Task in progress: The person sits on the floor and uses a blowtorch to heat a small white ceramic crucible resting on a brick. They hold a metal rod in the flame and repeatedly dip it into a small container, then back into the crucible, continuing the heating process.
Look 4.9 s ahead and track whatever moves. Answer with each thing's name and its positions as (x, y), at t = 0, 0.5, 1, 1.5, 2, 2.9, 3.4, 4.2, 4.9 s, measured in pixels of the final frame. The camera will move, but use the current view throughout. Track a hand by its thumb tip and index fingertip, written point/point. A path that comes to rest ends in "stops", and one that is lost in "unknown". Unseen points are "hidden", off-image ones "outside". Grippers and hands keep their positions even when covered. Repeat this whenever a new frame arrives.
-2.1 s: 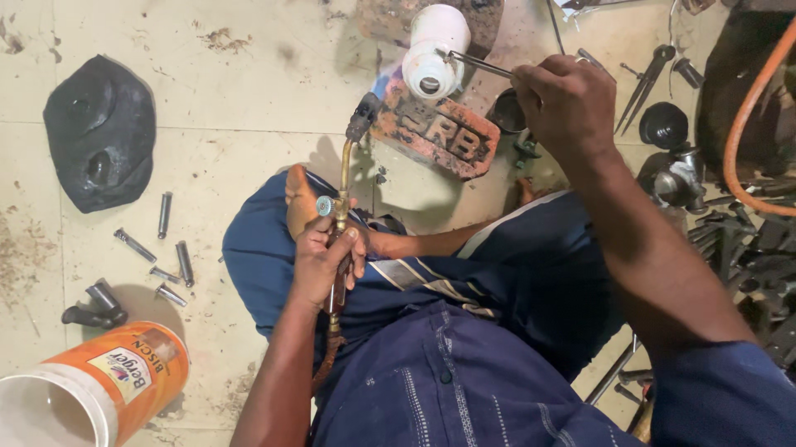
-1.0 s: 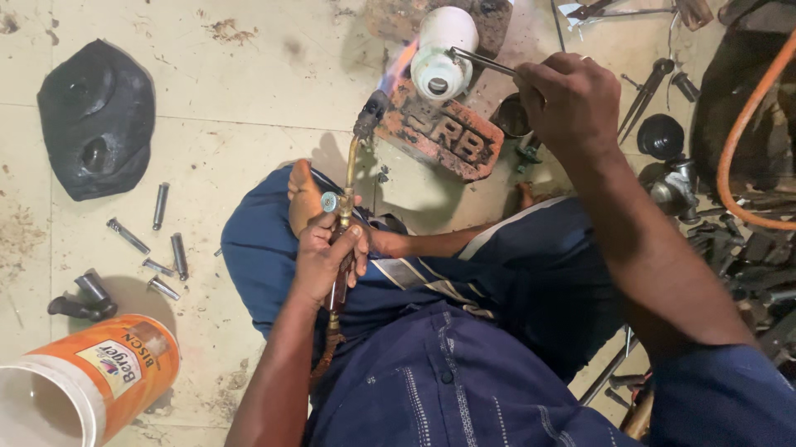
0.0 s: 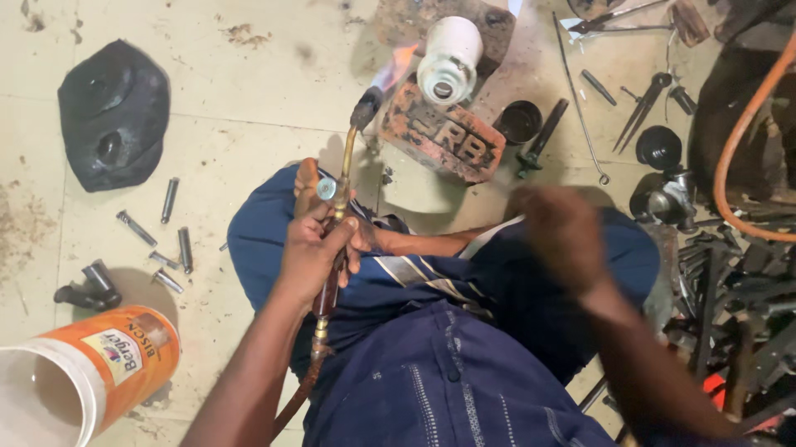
brass blowtorch with brown handle: (338, 214) (387, 218) (390, 214) (387, 213) (387, 216) (361, 192) (355, 195) (357, 202) (359, 203)
metal tweezers: (507, 194) hidden hidden hidden hidden (420, 192) stops
long thin metal rod: (576, 99) (576, 99) (576, 99) (576, 99) (576, 99) (583, 98) (563, 83) (572, 89) (563, 112)
left hand: (357, 221)/(359, 194) (407, 232)/(411, 207) (404, 233)/(411, 220) (402, 231)/(413, 222) (399, 234)/(412, 229) (375, 202)/(380, 215) (370, 206)/(371, 218) (375, 212)/(371, 225) (376, 212)/(376, 224)
right hand: (524, 202)/(521, 199) (421, 193)/(423, 160) (393, 196)/(388, 173) (395, 194)/(383, 172) (392, 201)/(386, 167) (596, 157)/(604, 145) (587, 153)/(597, 123) (606, 138)/(615, 126) (653, 148)/(647, 142)

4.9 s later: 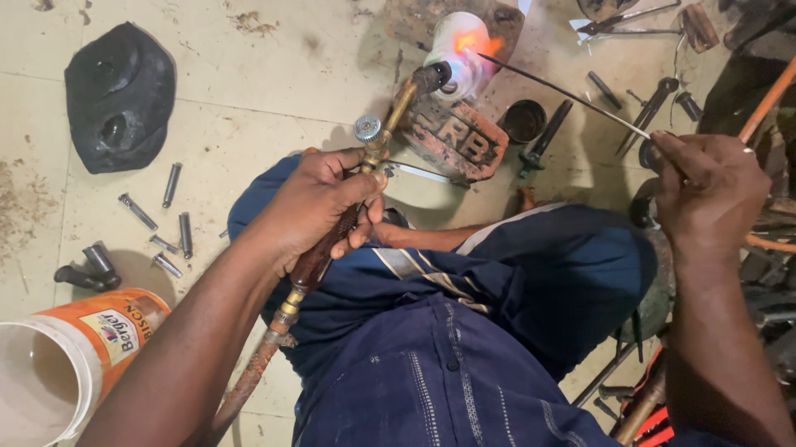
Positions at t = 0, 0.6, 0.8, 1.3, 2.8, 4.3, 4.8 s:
long thin metal rod: (582, 102) (564, 102) (564, 103) (565, 105) (564, 98) stops
right hand: (667, 149)/(663, 141) (642, 147)/(634, 145) (640, 143)/(634, 143) (641, 144)/(635, 145) (647, 152)/(641, 142) (644, 146)/(640, 145) (650, 156)/(645, 143)

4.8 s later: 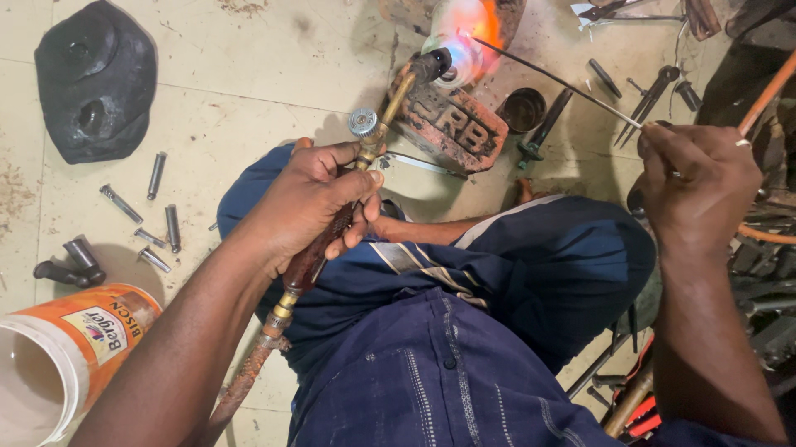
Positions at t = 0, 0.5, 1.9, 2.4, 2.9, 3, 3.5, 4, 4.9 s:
brass blowtorch with brown handle: (362, 164) (361, 165) (341, 156) (358, 167) stops
left hand: (379, 175)/(378, 186) (378, 175)/(381, 181) (358, 168)/(367, 177) (376, 177)/(376, 188) stops
right hand: (656, 151)/(652, 138) (650, 138)/(647, 131) (665, 130)/(651, 128) (659, 128)/(646, 124) (663, 132)/(646, 122) (664, 133)/(645, 120) (660, 135)/(642, 125) (662, 141)/(648, 125) (659, 136)/(653, 132)

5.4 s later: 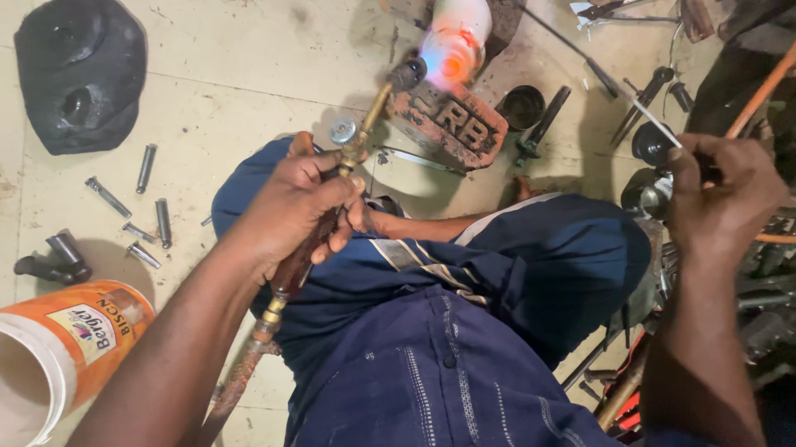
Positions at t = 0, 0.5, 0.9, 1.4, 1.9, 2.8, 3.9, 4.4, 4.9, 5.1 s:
brass blowtorch with brown handle: (345, 170) (355, 163) (373, 161) stops
long thin metal rod: (609, 82) (583, 87) (588, 87) (583, 88) (584, 92) (584, 92) (584, 90) (581, 88) stops
left hand: (358, 182)/(361, 193) (371, 173)/(371, 184) (387, 175)/(387, 184) (393, 172)/(390, 182) (393, 172)/(394, 178) (395, 174)/(397, 178) (393, 174)/(395, 180) stops
right hand: (686, 169)/(689, 155) (685, 159)/(671, 148) (690, 154)/(676, 143) (685, 159)/(670, 139) (677, 153)/(671, 145) (675, 156)/(672, 148) (674, 147)/(670, 147) (671, 158)/(668, 143) (679, 156)/(669, 142) (677, 161)/(665, 142)

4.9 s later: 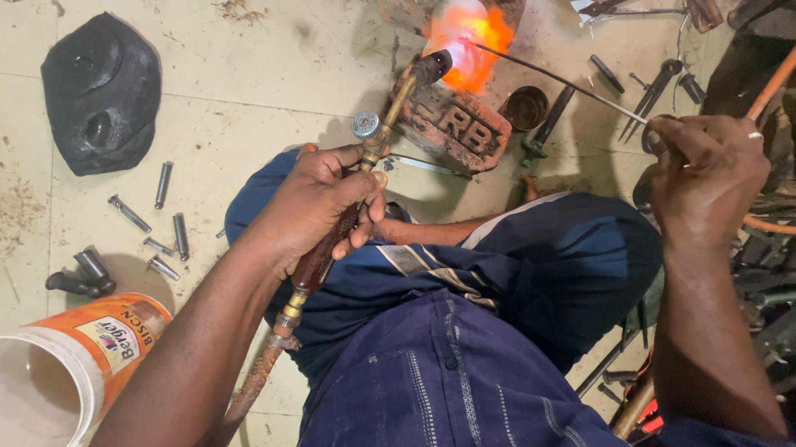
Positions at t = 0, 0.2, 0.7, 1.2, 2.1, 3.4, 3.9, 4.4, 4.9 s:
long thin metal rod: (570, 84) (567, 85) (568, 86) (566, 84) (563, 82) (563, 84) (562, 96) (565, 98) (567, 104)
right hand: (673, 147)/(661, 133) (671, 152)/(658, 134) (665, 149)/(656, 136) (670, 152)/(657, 136) (677, 136)/(652, 132) (673, 147)/(656, 135) (650, 157)/(650, 144) (650, 165)/(649, 151) (644, 162)/(647, 156)

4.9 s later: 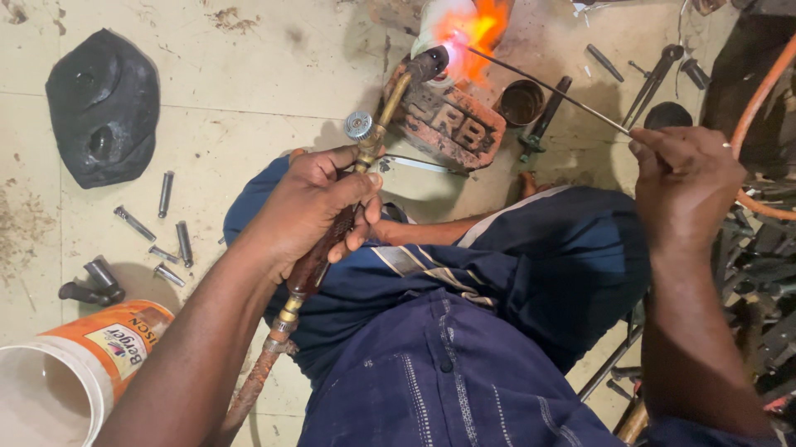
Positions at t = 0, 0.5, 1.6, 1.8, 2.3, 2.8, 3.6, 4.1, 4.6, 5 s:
brass blowtorch with brown handle: (361, 168) (360, 167) (359, 168) (357, 167) (332, 168) stops
long thin metal rod: (560, 93) (557, 92) (557, 94) (552, 89) (552, 74) (549, 68) (556, 57) (558, 55) (561, 47) (558, 42)
left hand: (377, 179)/(381, 187) (377, 179)/(384, 180) (376, 179)/(383, 179) (372, 180)/(383, 174) (350, 180)/(355, 190) stops
right hand: (641, 148)/(643, 141) (642, 148)/(641, 145) (635, 147)/(638, 139) (634, 145)/(636, 137) (653, 133)/(642, 117) (673, 116)/(645, 104) (678, 87)/(661, 89) (687, 88)/(659, 80) (693, 75)/(667, 64) (690, 65)/(668, 54)

